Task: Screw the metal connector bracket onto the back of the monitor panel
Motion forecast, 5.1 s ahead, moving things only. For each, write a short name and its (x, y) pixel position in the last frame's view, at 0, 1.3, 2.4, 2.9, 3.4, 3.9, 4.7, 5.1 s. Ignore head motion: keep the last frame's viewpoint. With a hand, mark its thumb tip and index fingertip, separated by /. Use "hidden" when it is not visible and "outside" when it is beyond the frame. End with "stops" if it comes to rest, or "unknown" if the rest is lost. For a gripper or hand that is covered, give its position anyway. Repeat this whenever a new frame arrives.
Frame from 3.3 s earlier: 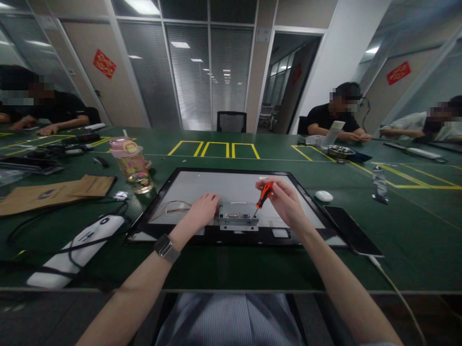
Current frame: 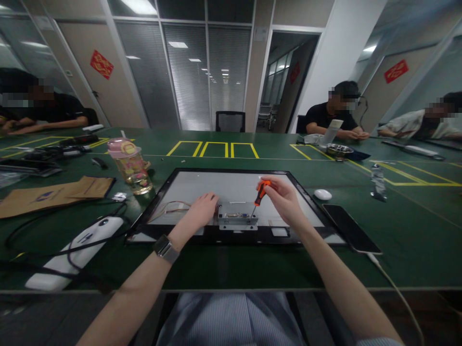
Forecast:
orange and black screwdriver: (260, 196) (261, 199) (260, 196) (261, 196) (260, 196) (261, 195) (247, 200) (243, 201)
right hand: (266, 187)/(262, 180) (272, 185)/(267, 186) (270, 185)/(260, 179) (270, 185)/(262, 175) (268, 188)/(261, 174) (263, 189)/(265, 175) (252, 196)/(256, 186) (249, 198)/(249, 186)

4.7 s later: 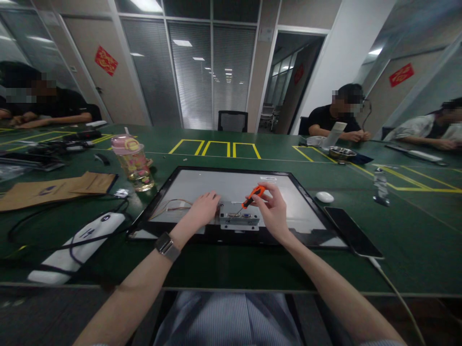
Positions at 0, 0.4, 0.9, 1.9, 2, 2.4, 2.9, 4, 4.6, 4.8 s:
orange and black screwdriver: (249, 200) (246, 201) (240, 196) (243, 199) stops
right hand: (255, 196)/(259, 186) (252, 198)/(252, 187) (249, 186)/(238, 181) (252, 189)/(243, 182) (253, 189)/(244, 185) (251, 190)/(242, 186) (252, 189)/(243, 181) (253, 191)/(242, 186) (253, 191)/(244, 184) (252, 191)/(245, 188)

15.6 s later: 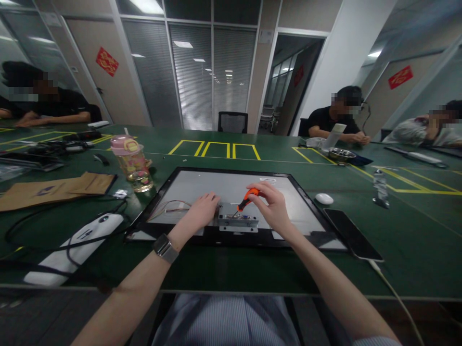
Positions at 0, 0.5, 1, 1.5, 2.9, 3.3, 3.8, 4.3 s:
right hand: (249, 196)/(246, 190) (245, 203)/(242, 191) (247, 203)/(238, 190) (244, 203)/(240, 191) (251, 198)/(242, 184) (251, 197)/(242, 183) (251, 198)/(243, 180) (247, 200)/(243, 187)

